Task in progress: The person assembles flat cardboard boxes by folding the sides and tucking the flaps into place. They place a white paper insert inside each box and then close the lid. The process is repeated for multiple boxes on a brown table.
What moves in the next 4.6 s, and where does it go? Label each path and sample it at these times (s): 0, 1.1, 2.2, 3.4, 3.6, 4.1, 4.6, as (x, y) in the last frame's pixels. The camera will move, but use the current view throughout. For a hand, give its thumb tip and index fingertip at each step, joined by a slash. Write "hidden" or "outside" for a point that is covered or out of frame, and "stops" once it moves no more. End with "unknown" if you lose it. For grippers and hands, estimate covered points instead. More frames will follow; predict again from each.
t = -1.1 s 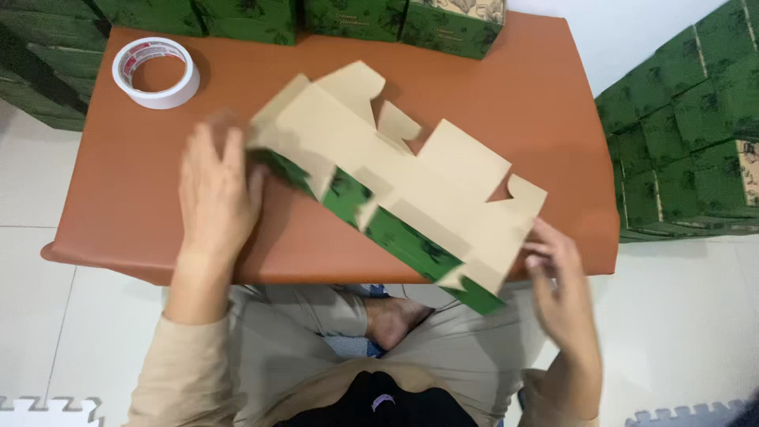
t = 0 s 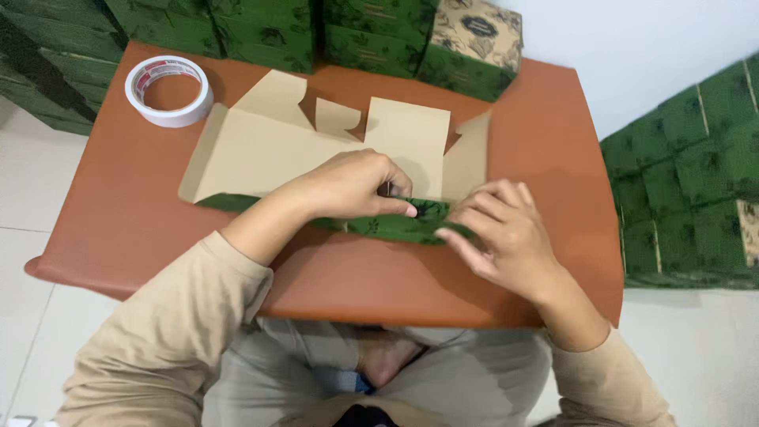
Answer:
green and tan cardboard box blank: (344, 154) (317, 165) (309, 163) (319, 175) (318, 188) (318, 209) (318, 210)
left hand: (408, 214)/(396, 212) (402, 191)/(366, 215) (395, 196)/(387, 220) (347, 139)/(353, 114) (351, 159)/(333, 81) (367, 171)/(378, 177) (367, 160)/(377, 164)
right hand: (443, 232)/(451, 228) (410, 220)/(421, 222) (412, 215)/(420, 210) (435, 119)/(418, 109) (431, 147)/(421, 119) (421, 146)/(407, 144) (427, 140)/(408, 140)

